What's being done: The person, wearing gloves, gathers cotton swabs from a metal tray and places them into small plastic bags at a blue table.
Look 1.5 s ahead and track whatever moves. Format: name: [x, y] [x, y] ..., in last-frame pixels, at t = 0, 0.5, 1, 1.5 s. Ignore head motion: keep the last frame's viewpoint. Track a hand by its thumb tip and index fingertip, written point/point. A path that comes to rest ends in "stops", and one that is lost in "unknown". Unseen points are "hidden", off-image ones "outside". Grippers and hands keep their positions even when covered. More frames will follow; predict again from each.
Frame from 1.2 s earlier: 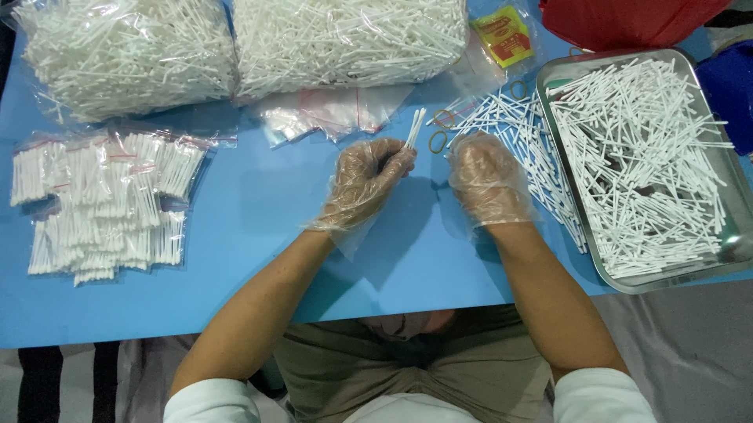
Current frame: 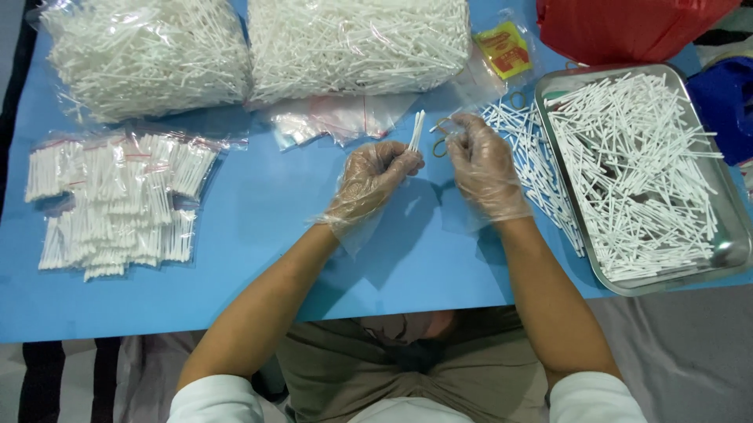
bunch of white cotton swabs: [415, 136] [425, 147] [428, 148] [419, 139]
right hand: [451, 142]/[451, 124] [432, 136]/[429, 134] [436, 132]/[438, 142] [422, 144]/[431, 156]

